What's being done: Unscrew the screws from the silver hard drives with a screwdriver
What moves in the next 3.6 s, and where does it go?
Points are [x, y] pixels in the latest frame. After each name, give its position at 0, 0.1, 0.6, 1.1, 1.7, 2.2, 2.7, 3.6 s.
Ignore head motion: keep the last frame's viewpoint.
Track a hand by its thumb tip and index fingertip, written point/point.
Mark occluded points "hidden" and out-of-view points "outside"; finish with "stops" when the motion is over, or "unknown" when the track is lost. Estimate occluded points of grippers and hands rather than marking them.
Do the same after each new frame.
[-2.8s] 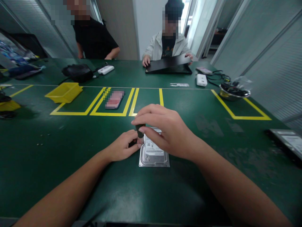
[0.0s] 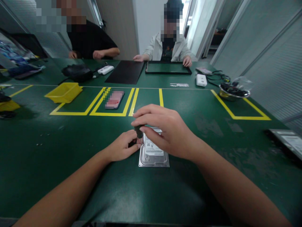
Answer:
right hand: [148, 126]/[133, 128] [148, 126]/[133, 128] [143, 128]/[135, 128] [145, 128]/[136, 129] [145, 129]/[135, 127] [146, 128]/[133, 128] [145, 129]/[133, 129] [141, 129]/[134, 128]

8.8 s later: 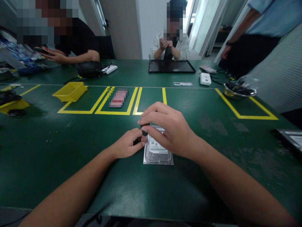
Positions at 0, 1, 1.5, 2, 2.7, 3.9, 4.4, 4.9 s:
right hand: [148, 126]/[140, 126] [147, 127]/[137, 125] [148, 127]/[137, 125] [145, 130]/[138, 126] [148, 127]/[140, 125] [141, 132]/[138, 123] [143, 130]/[140, 123] [140, 129]/[146, 123]

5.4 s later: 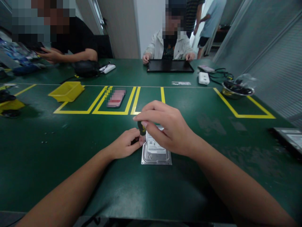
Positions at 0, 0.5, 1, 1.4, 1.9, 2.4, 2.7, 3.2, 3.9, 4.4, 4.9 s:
right hand: [148, 121]/[135, 123] [145, 124]/[138, 126] [150, 124]/[137, 126] [146, 124]/[141, 127] [152, 124]/[134, 123] [141, 129]/[137, 122] [144, 127]/[136, 120] [139, 126]/[146, 124] [149, 124]/[136, 121] [146, 124]/[144, 127] [152, 124]/[136, 125]

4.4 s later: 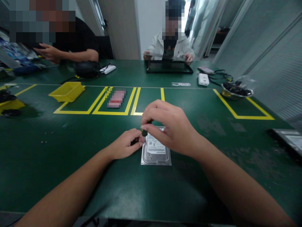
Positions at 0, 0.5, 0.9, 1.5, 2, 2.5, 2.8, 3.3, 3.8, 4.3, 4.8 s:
black and yellow screwdriver: [144, 131] [143, 131] [144, 130] [146, 126] [142, 130] [143, 130] [144, 131] [142, 131] [144, 129] [146, 126] [170, 111]
right hand: [147, 125]/[144, 127] [152, 124]/[136, 125] [150, 125]/[138, 121] [138, 127]/[147, 124] [145, 125]/[136, 122] [155, 126]/[136, 125] [155, 127]/[139, 128] [154, 128]/[133, 125] [146, 127]/[136, 121] [148, 126]/[139, 116] [165, 114]/[166, 107]

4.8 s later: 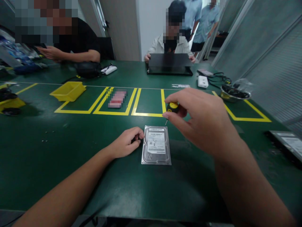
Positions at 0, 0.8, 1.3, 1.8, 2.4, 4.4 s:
black and yellow screwdriver: [171, 111] [186, 131] [179, 132] [180, 130] [181, 128] [183, 134]
left hand: [139, 141]/[142, 140] [155, 171]/[163, 152] [158, 167]/[163, 145] [155, 163]/[159, 142] [156, 165]/[159, 143] [59, 145]/[52, 152]
right hand: [166, 115]/[167, 108] [186, 133]/[189, 134] [180, 139]/[180, 137] [180, 140]/[179, 135] [180, 137]/[180, 133] [166, 165]/[159, 154]

